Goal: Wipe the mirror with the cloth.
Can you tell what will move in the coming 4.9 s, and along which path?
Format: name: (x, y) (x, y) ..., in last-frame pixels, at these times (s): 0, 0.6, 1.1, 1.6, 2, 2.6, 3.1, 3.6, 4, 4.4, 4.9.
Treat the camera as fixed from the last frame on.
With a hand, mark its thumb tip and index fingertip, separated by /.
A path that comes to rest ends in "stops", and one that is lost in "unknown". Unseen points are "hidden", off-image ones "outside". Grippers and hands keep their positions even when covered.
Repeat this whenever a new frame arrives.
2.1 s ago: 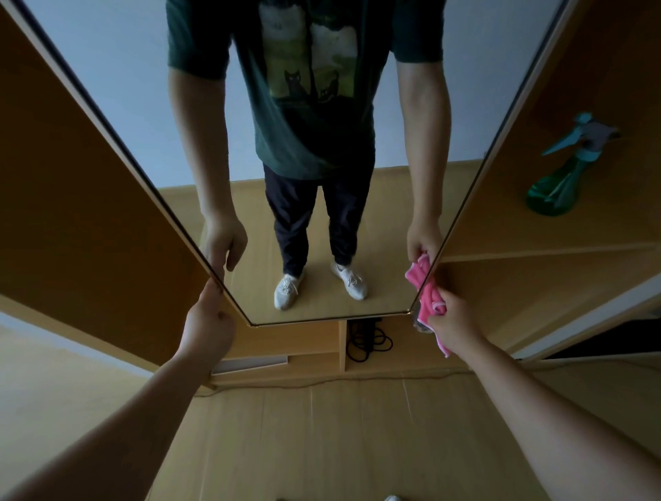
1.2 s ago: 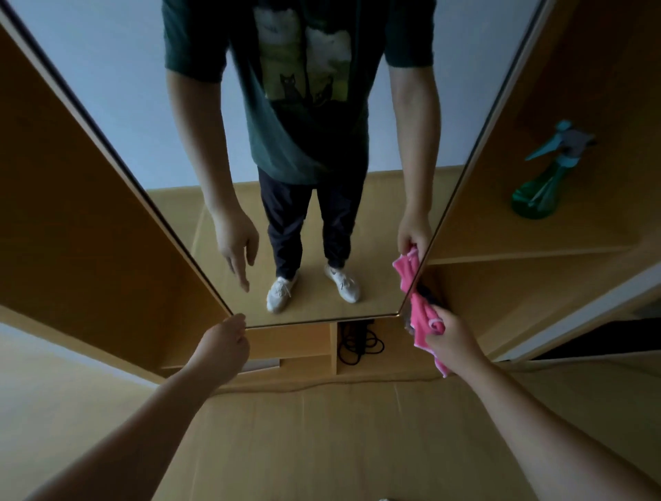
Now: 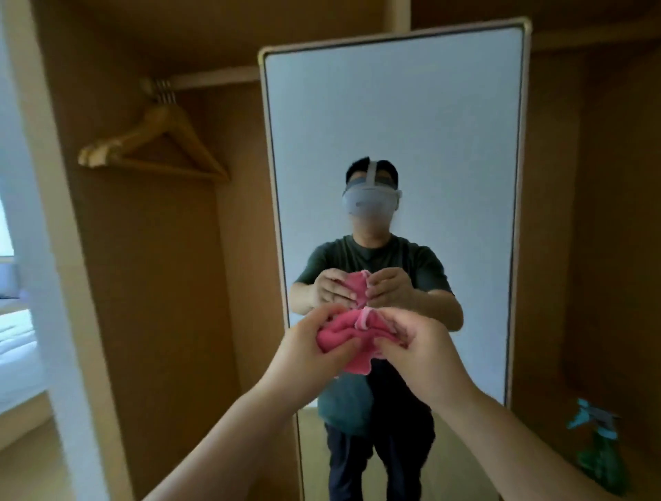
pink cloth: (356, 336) (222, 204) (228, 96) (245, 72) (251, 72) (252, 88) (254, 119) (255, 145) (260, 173) (263, 198) (266, 228)
left hand: (364, 343)/(361, 320) (219, 206)/(216, 192) (220, 97)/(230, 94) (255, 75)/(263, 83) (264, 72)/(255, 68) (268, 97)/(255, 80) (272, 134)/(262, 107) (267, 159)/(259, 134) (270, 185)/(257, 149) (271, 210)/(263, 177) (277, 240)/(267, 208)
right hand: (373, 334)/(359, 322) (296, 261)/(291, 220) (363, 201)/(347, 167) (474, 122)/(474, 89) (504, 114)/(502, 117) (513, 144)/(497, 153) (513, 174)/(514, 157) (506, 208)/(502, 194) (503, 225)/(486, 227) (496, 244)/(485, 245) (494, 253)/(488, 254)

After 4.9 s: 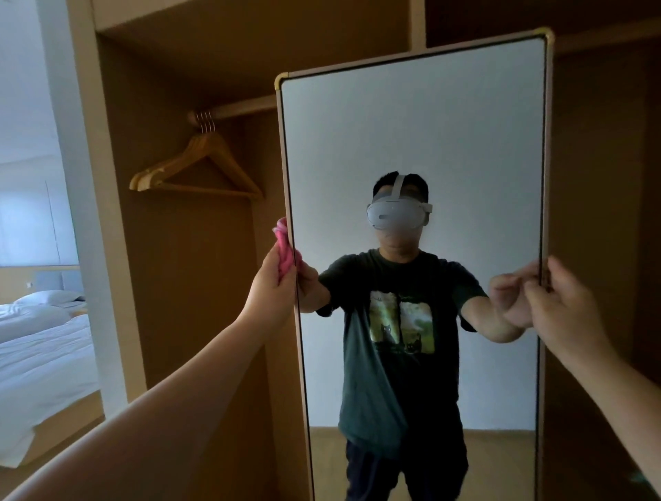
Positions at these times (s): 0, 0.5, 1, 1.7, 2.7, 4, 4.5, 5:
pink cloth: (284, 248) (286, 269) (289, 298) (293, 352) (297, 398) (304, 479) outside outside
left hand: (293, 259)/(286, 228) (296, 281)/(287, 250) (298, 310)/(289, 276) (299, 367)/(306, 340) (303, 420)/(307, 384) (311, 493)/(308, 456) outside/(312, 485) outside
right hand: (527, 276)/(520, 278) (524, 285)/(537, 261) (520, 307)/(537, 282) (514, 344)/(542, 313) (512, 394)/(529, 365) (516, 490)/(530, 457) outside/(537, 488) outside

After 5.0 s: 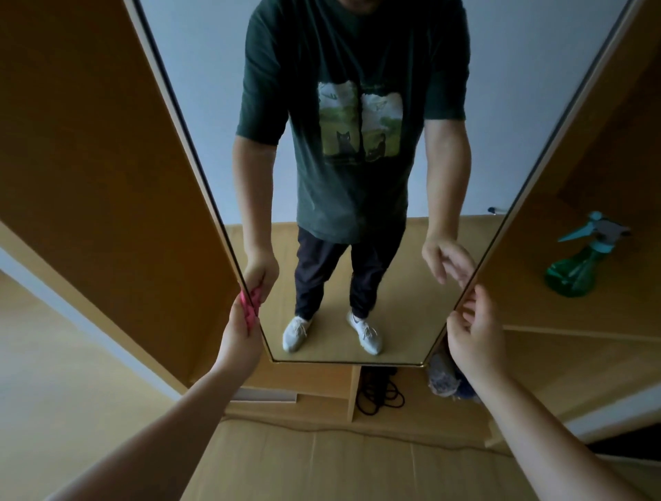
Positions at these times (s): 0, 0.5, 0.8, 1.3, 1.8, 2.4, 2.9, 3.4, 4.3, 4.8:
pink cloth: (249, 309) (253, 322) (260, 332) (266, 347) (268, 366) (312, 372) (343, 373) (367, 378) (420, 404) (396, 393)
left hand: (255, 312)/(251, 290) (258, 326)/(254, 303) (262, 333)/(257, 317) (268, 345)/(268, 335) (271, 378)/(276, 357) (314, 380)/(311, 362) (347, 385)/(341, 365) (372, 391)/(367, 370) (417, 418)/(422, 398) (394, 405)/(393, 376)
right hand: (453, 314)/(474, 282) (445, 324)/(468, 291) (441, 335)/(462, 299) (440, 344)/(449, 307) (438, 343)/(447, 309) (450, 337)/(444, 322) (449, 336)/(443, 324) (448, 335)/(444, 326) (449, 345)/(449, 317) (409, 386)/(394, 355)

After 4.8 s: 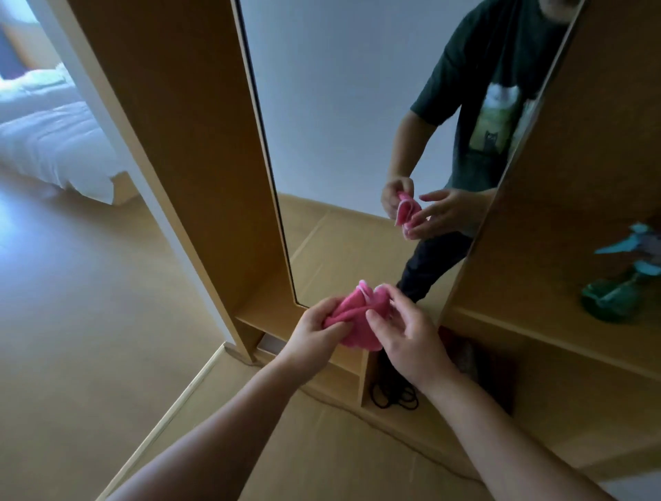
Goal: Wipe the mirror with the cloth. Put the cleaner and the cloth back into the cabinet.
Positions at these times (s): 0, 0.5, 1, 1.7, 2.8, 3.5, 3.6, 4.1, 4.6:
pink cloth: (358, 316) (235, 179) (212, 75) (209, 16) (193, 8) (210, 8) (214, 7) (228, 3) outside
framed full-length mirror: (387, 165) (387, 165) (387, 165) (427, 25) outside outside outside outside outside
left hand: (355, 325)/(362, 306) (233, 184)/(237, 140) (208, 72)/(204, 35) (209, 14)/outside (198, 5)/outside (215, 4)/outside (218, 4)/outside outside outside
right hand: (368, 310)/(366, 288) (240, 179)/(239, 142) outside outside outside outside outside outside outside

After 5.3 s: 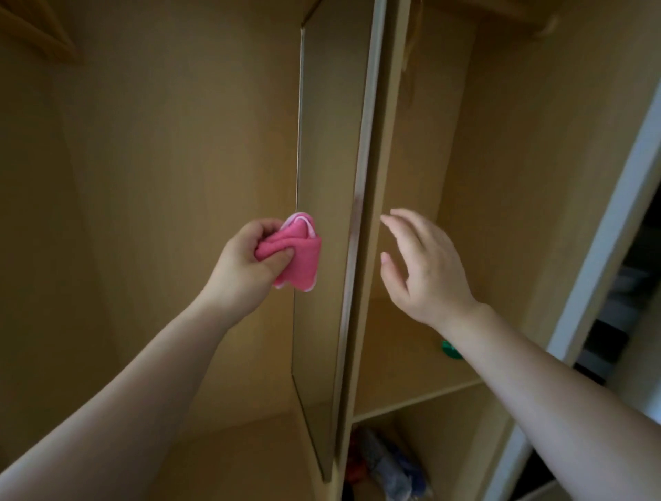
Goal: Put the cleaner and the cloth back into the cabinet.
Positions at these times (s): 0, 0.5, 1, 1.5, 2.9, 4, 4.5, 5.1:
pink cloth: (293, 252) (472, 309) (466, 302) (462, 306) (407, 487) outside outside outside
green spray bottle: (452, 348) (452, 348) (452, 348) (452, 348) (452, 420) (274, 500) outside outside
left hand: (290, 249)/(291, 229) (472, 307)/(469, 286) (465, 299)/(464, 284) (459, 305)/(461, 292) (395, 494)/(405, 464) outside outside outside
right hand: (383, 250)/(383, 216) (555, 299)/(537, 275) (518, 307)/(509, 286) (480, 316)/(476, 290) (454, 389)/(445, 376) (270, 472)/(265, 459) outside outside

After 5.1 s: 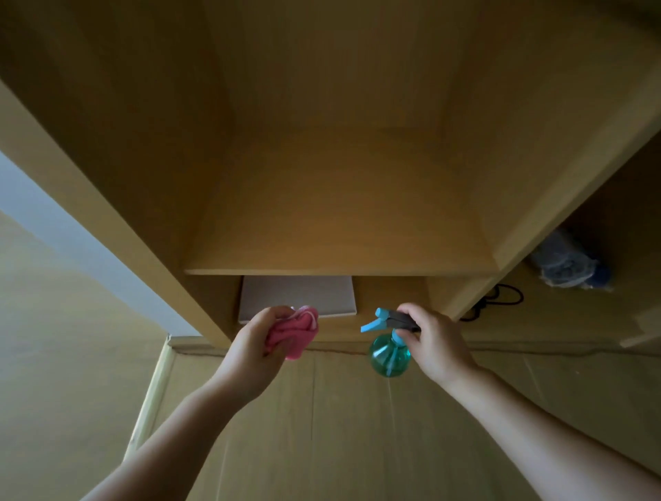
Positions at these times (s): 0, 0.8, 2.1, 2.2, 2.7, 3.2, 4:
pink cloth: (293, 332) (330, 323) (325, 324) (326, 327) (313, 326) (310, 317) (299, 288)
green spray bottle: (390, 344) (398, 313) (399, 297) stops
left hand: (282, 344)/(290, 315) (323, 328)/(331, 312) (320, 327)/(325, 310) (322, 327)/(324, 313) (313, 338)/(317, 310) (279, 317)/(286, 310) (279, 301)/(280, 279)
right hand: (400, 333)/(395, 315) (403, 298)/(403, 281) (364, 335)/(357, 325) (336, 354)/(328, 336) (311, 344)/(311, 330) (337, 306)/(335, 309) (322, 301)/(312, 282)

